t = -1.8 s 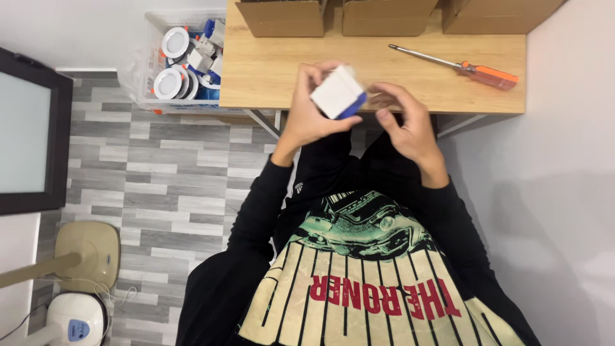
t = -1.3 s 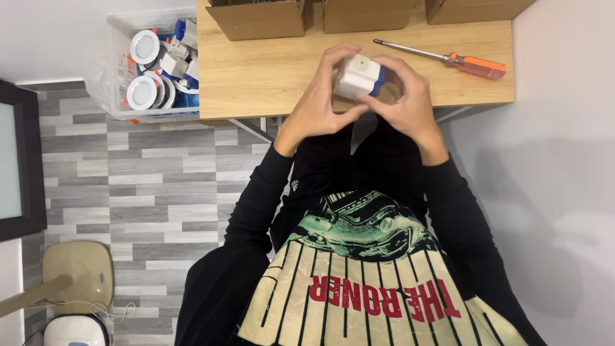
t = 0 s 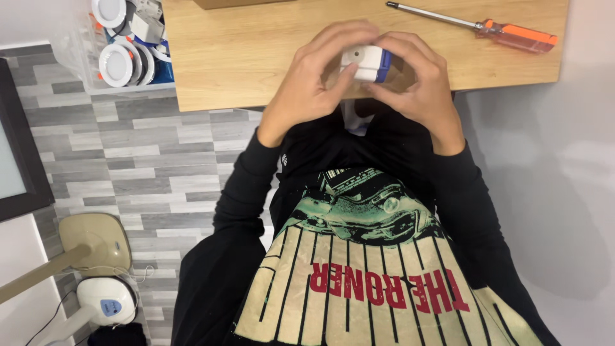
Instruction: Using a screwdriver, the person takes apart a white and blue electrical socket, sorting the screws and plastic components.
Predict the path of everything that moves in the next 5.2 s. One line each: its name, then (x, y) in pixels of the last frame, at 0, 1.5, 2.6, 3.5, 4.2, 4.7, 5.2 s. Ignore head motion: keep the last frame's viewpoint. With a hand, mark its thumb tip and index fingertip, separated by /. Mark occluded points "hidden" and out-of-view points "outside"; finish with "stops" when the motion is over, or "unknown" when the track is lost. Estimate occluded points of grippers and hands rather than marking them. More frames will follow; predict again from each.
white and blue electrical socket: (366, 63) (371, 59) (366, 61) (363, 59) (363, 64) (369, 59) (358, 51)
small white plastic cap: (357, 54) hidden (356, 51) (359, 32) hidden hidden hidden
left hand: (359, 61)/(378, 36) (360, 53)/(368, 55) (379, 68)/(368, 38) (367, 40)/(355, 23) outside (395, 95)/(395, 56) (380, 69)/(382, 46)
right hand: (361, 82)/(374, 42) (363, 76)/(376, 42) (363, 77)/(375, 44) (361, 82)/(374, 44) (361, 82)/(374, 44) (489, 48)/(518, 15) (504, 52)/(518, 39)

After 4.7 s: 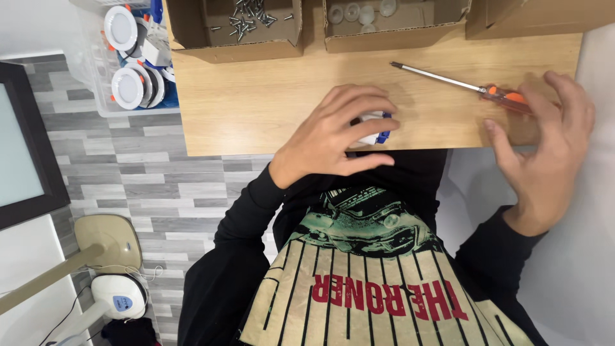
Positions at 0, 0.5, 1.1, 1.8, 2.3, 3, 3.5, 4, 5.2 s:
white and blue electrical socket: (371, 128) (360, 119) (347, 111) stops
orange-handled screwdriver: (478, 89) (482, 95) (466, 142) (459, 137) (455, 139) (453, 138) (454, 139) (454, 138) (451, 142)
left hand: (395, 164)/(396, 128) (381, 137)/(384, 115) (367, 125)/(371, 106) stops
right hand: (492, 115)/(522, 89) (508, 114)/(523, 104) (526, 150)/(532, 142) (520, 143)/(518, 136) (499, 153)/(503, 137) (508, 149)/(497, 120) (499, 149)/(506, 137) (507, 144)/(497, 126) (504, 135)/(489, 137)

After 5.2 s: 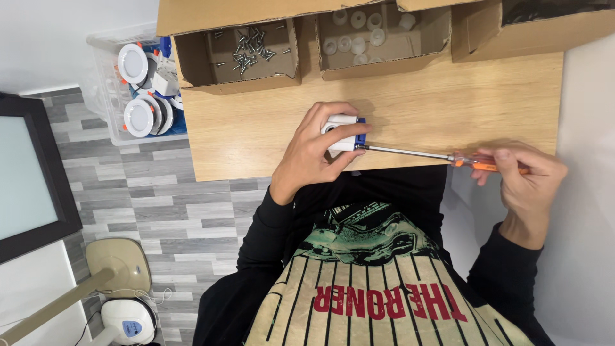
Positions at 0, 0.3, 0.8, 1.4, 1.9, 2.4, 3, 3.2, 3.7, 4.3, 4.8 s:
right hand: (497, 147)/(484, 149) (487, 162)/(491, 155) (491, 153)/(483, 154) (485, 183)/(489, 157) (485, 164)/(491, 157) (495, 153)/(483, 155) (482, 177)/(500, 163) (500, 155)/(487, 154) (478, 178)/(495, 162) (478, 179)/(492, 167) (484, 171)/(488, 159)

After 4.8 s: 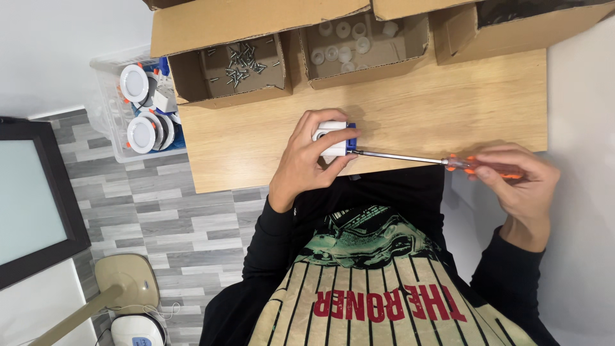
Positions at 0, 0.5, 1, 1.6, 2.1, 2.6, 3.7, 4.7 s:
orange-handled screwdriver: (441, 161) (446, 159) (454, 159) (456, 156) (465, 151) (443, 148) (435, 150) (432, 153)
left hand: (358, 153)/(358, 133) (362, 160)/(360, 147) (329, 141)/(332, 140) (332, 139)/(330, 119) (353, 162)/(343, 129) (342, 149)/(341, 139) (346, 154)/(348, 136) (347, 153)/(349, 136)
right hand: (476, 169)/(479, 157) (478, 176)/(491, 170) (491, 175)/(504, 172) (491, 179)/(507, 168) (528, 154)/(529, 146) (501, 152)/(502, 146) (470, 168)/(479, 160) (478, 143)/(467, 152)

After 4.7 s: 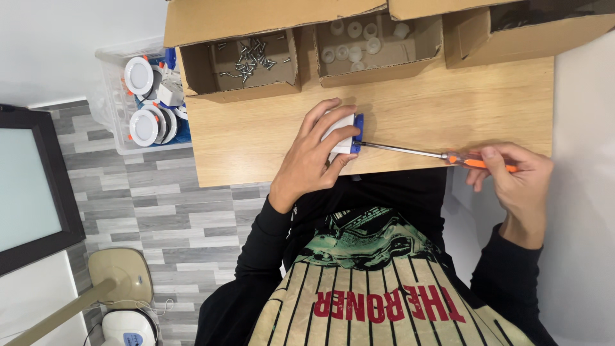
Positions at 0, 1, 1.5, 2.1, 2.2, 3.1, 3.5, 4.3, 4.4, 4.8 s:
right hand: (485, 147)/(473, 155) (480, 158)/(488, 150) (492, 144)/(480, 150) (491, 147)/(480, 148) (486, 150)/(480, 152) (486, 152)/(482, 148) (476, 166)/(490, 154) (475, 169)/(491, 155) (480, 171)/(488, 140) (480, 163)/(486, 154)

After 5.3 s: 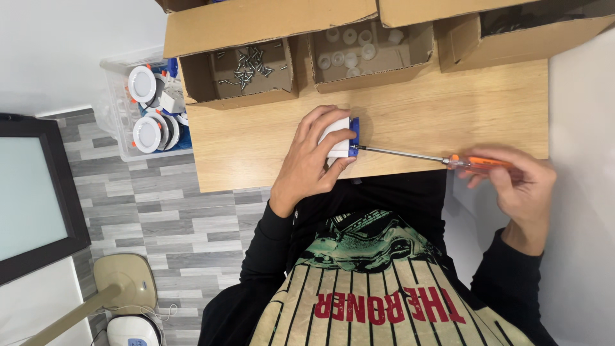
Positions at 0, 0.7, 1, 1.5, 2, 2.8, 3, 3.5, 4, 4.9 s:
white and blue electrical socket: (338, 136) (340, 137) (340, 138) (340, 138) (340, 137) (341, 145) (341, 147) stops
orange-handled screwdriver: (441, 160) (447, 159) (451, 161) (468, 156) (480, 152) (458, 159) (455, 163) (450, 166) (444, 169) (442, 170)
small metal screw: (355, 147) (354, 145) (359, 148) (281, 84) hidden hidden hidden hidden hidden hidden
left hand: (354, 155)/(353, 136) (358, 152)/(356, 138) (365, 151)/(363, 143) (282, 83)/(277, 77) (349, 139)/(343, 110) (363, 160)/(349, 151) (363, 162)/(349, 155) (359, 163)/(356, 151) (356, 162)/(362, 151) (356, 161)/(362, 150)
right hand: (490, 163)/(474, 150) (477, 178)/(490, 179) (483, 179)/(497, 181) (498, 175)/(516, 177) (549, 154)/(534, 147) (517, 170)/(515, 156) (513, 173)/(512, 158) (502, 170)/(505, 160) (486, 173)/(484, 163) (479, 174)/(482, 167)

